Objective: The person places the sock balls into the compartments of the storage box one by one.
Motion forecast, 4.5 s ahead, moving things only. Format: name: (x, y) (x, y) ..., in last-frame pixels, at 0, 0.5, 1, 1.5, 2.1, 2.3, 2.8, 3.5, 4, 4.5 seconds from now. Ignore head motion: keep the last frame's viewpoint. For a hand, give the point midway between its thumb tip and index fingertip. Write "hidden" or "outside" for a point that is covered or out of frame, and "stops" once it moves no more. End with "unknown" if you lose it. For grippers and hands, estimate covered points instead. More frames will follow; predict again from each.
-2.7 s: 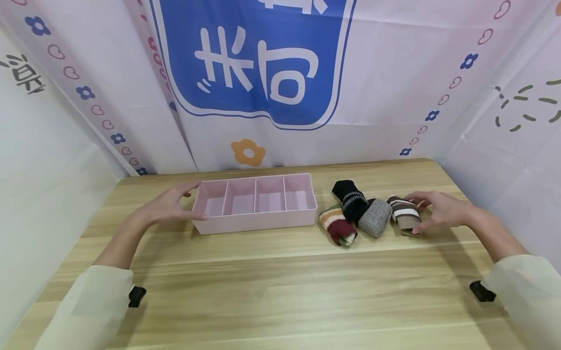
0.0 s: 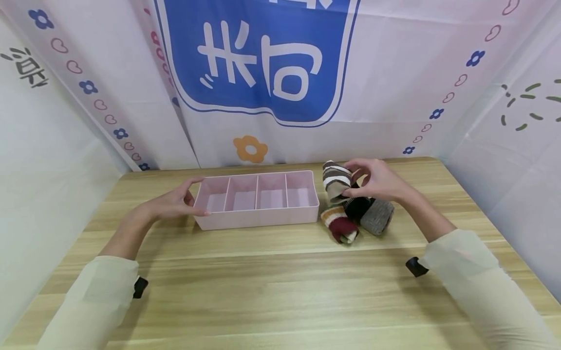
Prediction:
brown and white striped sock ball: (337, 182) (327, 179) (315, 179) (303, 183) (286, 186) (280, 185) (266, 186) (249, 188) (238, 189) (221, 188)
right hand: (335, 182) (325, 179) (314, 180) (300, 183) (284, 185) (278, 186) (264, 185) (246, 186) (235, 187) (217, 186)

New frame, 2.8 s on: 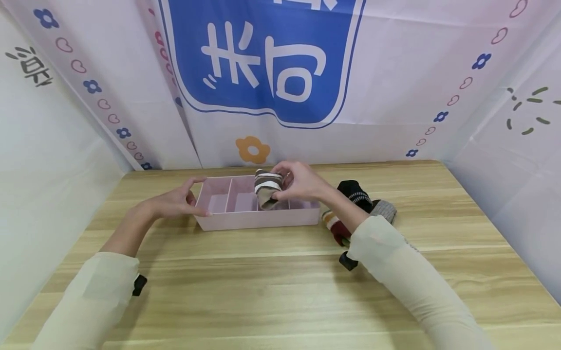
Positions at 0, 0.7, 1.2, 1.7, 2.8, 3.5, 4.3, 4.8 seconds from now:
brown and white striped sock ball: (268, 188) (251, 189) (240, 190) (223, 188) (215, 200) stops
right hand: (266, 186) (248, 187) (237, 188) (219, 187) (205, 204) (226, 192) (301, 178) (342, 181)

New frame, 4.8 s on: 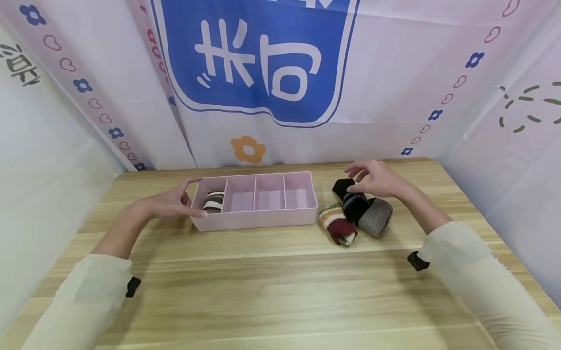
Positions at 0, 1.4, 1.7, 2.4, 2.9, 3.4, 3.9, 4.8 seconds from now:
black patterned sock ball: (351, 199) (351, 199) (350, 200) (350, 196) (342, 187) (322, 184) (303, 185) (271, 191)
right hand: (338, 180) (343, 193) (343, 193) (344, 188) (337, 179) (318, 176) (299, 177) (265, 181)

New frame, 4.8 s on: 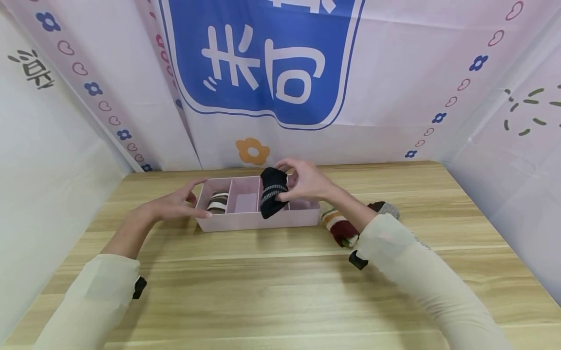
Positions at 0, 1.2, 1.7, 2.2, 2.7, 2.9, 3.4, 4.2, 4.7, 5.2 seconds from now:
black patterned sock ball: (274, 192) (249, 191) (246, 193) (246, 195) stops
right hand: (269, 183) (244, 183) (241, 186) (241, 191) (238, 198) (238, 198) (246, 194) (294, 191) (325, 195) (354, 199)

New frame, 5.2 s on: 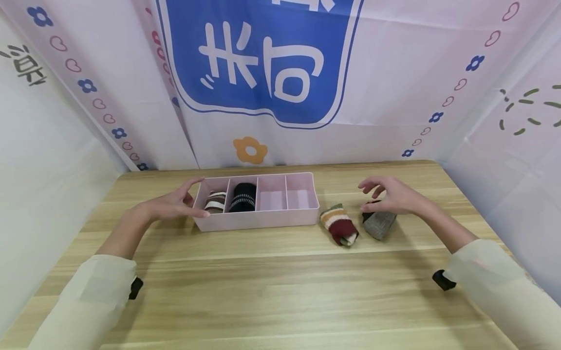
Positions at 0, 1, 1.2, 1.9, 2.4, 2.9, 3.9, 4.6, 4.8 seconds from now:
gray and dark brown sock ball: (379, 222) (377, 214) (377, 214) (375, 207) (364, 200) (350, 190) (309, 178) (287, 180) (282, 181)
right hand: (352, 198) (364, 209) (364, 209) (367, 206) (359, 199) (346, 189) (305, 175) (281, 177) (276, 179)

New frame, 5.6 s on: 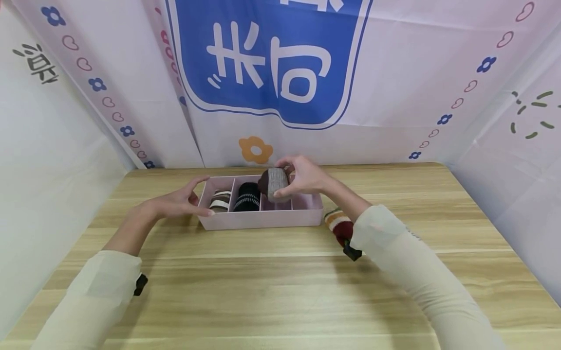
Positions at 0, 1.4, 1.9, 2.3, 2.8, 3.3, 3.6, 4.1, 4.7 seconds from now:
gray and dark brown sock ball: (274, 184) (275, 196) stops
right hand: (268, 181) (268, 197) (269, 196) (272, 191) (284, 188) (304, 187) (319, 190) (331, 204) (338, 222)

